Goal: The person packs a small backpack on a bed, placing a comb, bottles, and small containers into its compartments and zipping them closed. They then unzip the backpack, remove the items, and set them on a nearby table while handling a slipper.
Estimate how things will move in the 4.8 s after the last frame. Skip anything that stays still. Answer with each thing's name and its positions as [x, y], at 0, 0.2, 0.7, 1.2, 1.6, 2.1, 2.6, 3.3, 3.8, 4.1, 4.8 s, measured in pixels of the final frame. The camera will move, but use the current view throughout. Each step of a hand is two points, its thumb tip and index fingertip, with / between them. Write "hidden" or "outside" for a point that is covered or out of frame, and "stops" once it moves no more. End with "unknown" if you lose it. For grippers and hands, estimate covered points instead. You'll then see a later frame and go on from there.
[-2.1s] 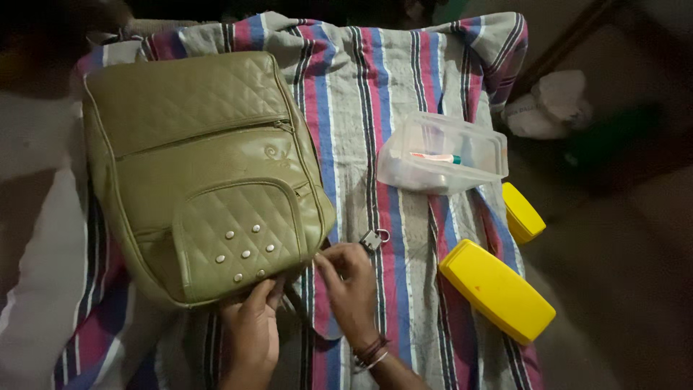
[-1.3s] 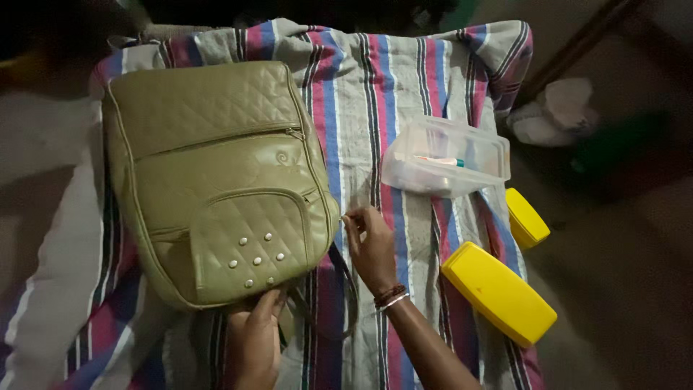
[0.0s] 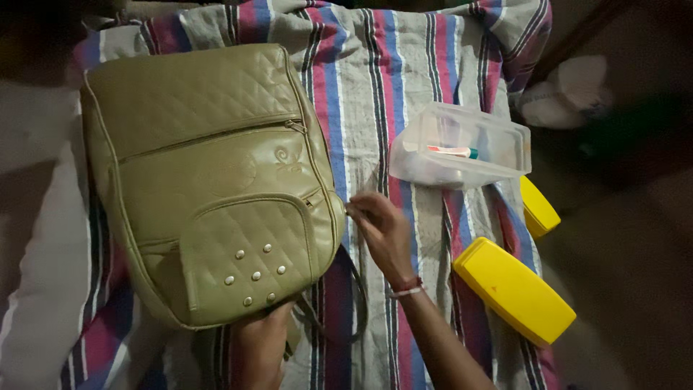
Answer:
olive green backpack: [213, 184] [214, 182] [215, 180] [215, 176] [218, 178] [217, 178] [214, 179] [206, 174] [209, 177] [205, 173] [208, 167]
left hand: [293, 293]/[278, 277] [293, 299]/[281, 288] [189, 331]/[182, 335] [169, 321]/[157, 304] [208, 340]/[195, 343] [165, 311]/[162, 306] [164, 295]/[164, 276] [173, 301]/[184, 282] [226, 314]/[236, 302] [226, 314]/[235, 305] [227, 309]/[233, 301]
right hand: [351, 212]/[353, 199] [349, 208]/[350, 198] [332, 276]/[334, 273] [260, 327]/[259, 316] [227, 322]/[232, 309] [198, 332]/[215, 318] [224, 324]/[227, 315] [306, 278]/[312, 263] [317, 263]/[318, 241] [312, 256]/[309, 235] [261, 301]/[256, 289]

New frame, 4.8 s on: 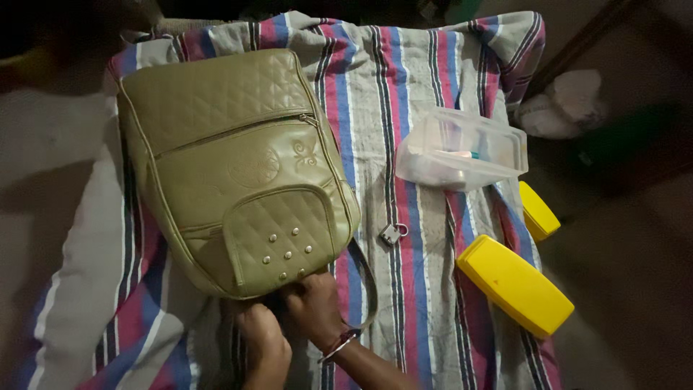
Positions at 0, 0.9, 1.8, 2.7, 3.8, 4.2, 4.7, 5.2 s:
left hand: [251, 302]/[254, 296] [291, 284]/[300, 290] [282, 262]/[291, 267] [281, 262]/[280, 257] [271, 266]/[273, 266] [277, 277]/[279, 272] [213, 213]/[213, 203] [229, 206]/[167, 176]
right hand: [289, 287]/[284, 276] [333, 269]/[334, 251] [350, 241]/[341, 233] [325, 269]/[325, 251] [359, 246]/[365, 244] [362, 225]/[368, 225] [349, 176]/[355, 171] [311, 130]/[323, 133]

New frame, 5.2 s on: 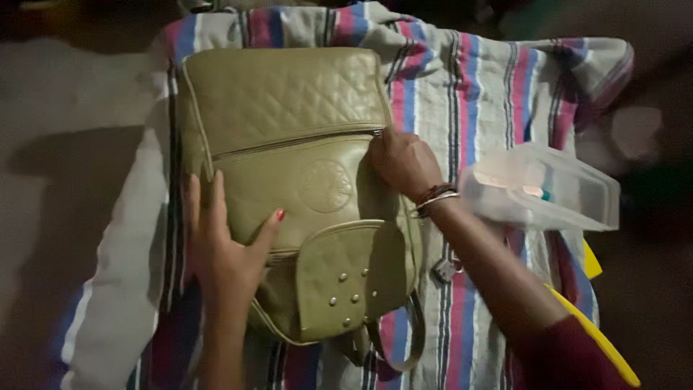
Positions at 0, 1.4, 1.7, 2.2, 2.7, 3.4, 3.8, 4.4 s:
left hand: [277, 219]/[214, 174] [253, 224]/[195, 176] [267, 218]/[195, 180] [268, 219]/[196, 182] [267, 222]/[203, 184] [272, 217]/[209, 182] stops
right hand: [375, 141]/[385, 146] [250, 171]/[263, 163] [316, 168]/[319, 150] [312, 173]/[329, 135] [341, 134]/[331, 92] [288, 138]/[299, 137] [308, 140]/[310, 135] [312, 151]/[305, 123]

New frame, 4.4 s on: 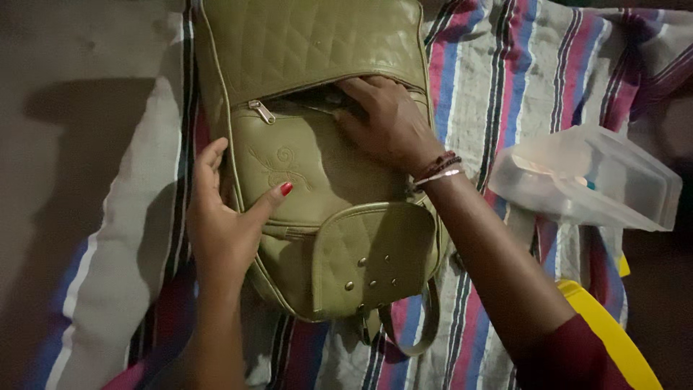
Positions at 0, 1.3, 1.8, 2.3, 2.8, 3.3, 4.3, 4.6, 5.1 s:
olive green backpack: [323, 149] [326, 150] [321, 153] [327, 147] [320, 150] [315, 158] [329, 169] [336, 172] [329, 170]
left hand: [286, 189]/[224, 140] [292, 188]/[229, 138] [287, 198]/[237, 129] [298, 193]/[237, 129] [287, 185]/[232, 135] [285, 193]/[188, 150] [357, 276]/[336, 215] [363, 290]/[340, 221] [340, 314]/[342, 227]
right hand: [341, 115]/[336, 81] [331, 123]/[342, 100] [289, 138]/[295, 106] [269, 115]/[282, 96] [415, 83]/[428, 85] [394, 165]/[421, 119] [354, 267]/[371, 206] [377, 284]/[398, 225] [400, 303]/[440, 239]

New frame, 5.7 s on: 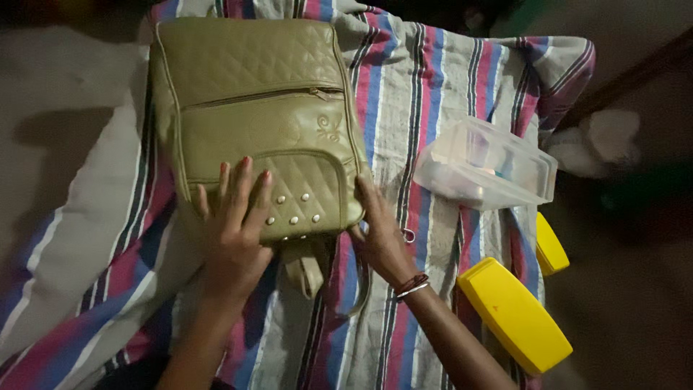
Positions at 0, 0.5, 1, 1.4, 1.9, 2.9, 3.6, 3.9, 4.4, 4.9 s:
left hand: [256, 225]/[270, 173] [271, 231]/[280, 176] [305, 244]/[282, 176] [320, 245]/[316, 212] [318, 254]/[323, 208] [315, 250]/[315, 207] [316, 246]/[310, 205] [315, 246]/[307, 205] [310, 237]/[302, 209] [297, 261]/[304, 194]
right hand: [349, 224]/[360, 173] [352, 226]/[364, 177] [359, 221]/[378, 173] [378, 198]/[377, 171] [377, 183]/[380, 177] [351, 244]/[355, 239] [262, 294]/[258, 279] [218, 298]/[213, 269] [170, 249]/[183, 235] [234, 304]/[224, 281]

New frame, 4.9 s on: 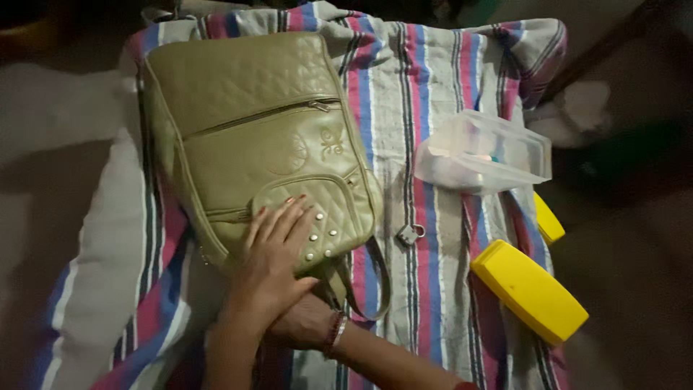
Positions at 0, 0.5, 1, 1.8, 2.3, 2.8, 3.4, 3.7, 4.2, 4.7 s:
olive green backpack: [263, 152] [271, 160] [273, 157] [267, 160] [268, 164] [271, 160] [271, 161] [271, 157] [275, 153] [281, 162]
pink comb: hidden [359, 202] [359, 202] [370, 207] [474, 210] [452, 250] [410, 257] stops
lilac plastic clip: hidden [296, 255] [296, 255] [296, 255] [296, 255] [296, 255] [296, 255] [296, 255] [329, 266] [357, 275]
left hand: [316, 273]/[315, 207] [278, 209]/[269, 186] [281, 204]/[272, 184] [277, 195]/[268, 179] [282, 194]/[270, 179] [284, 194]/[273, 180] [289, 201]/[280, 184] [292, 200]/[283, 181] [328, 209]/[317, 187] [333, 211]/[324, 192]
right hand: [257, 325]/[243, 304] [338, 272]/[337, 238] [354, 243]/[363, 215] [385, 245]/[383, 230] [539, 203]/[541, 204] [468, 191]/[456, 196] [337, 232]/[344, 205] [276, 273]/[293, 231] [307, 261]/[315, 242] [356, 225]/[347, 230]

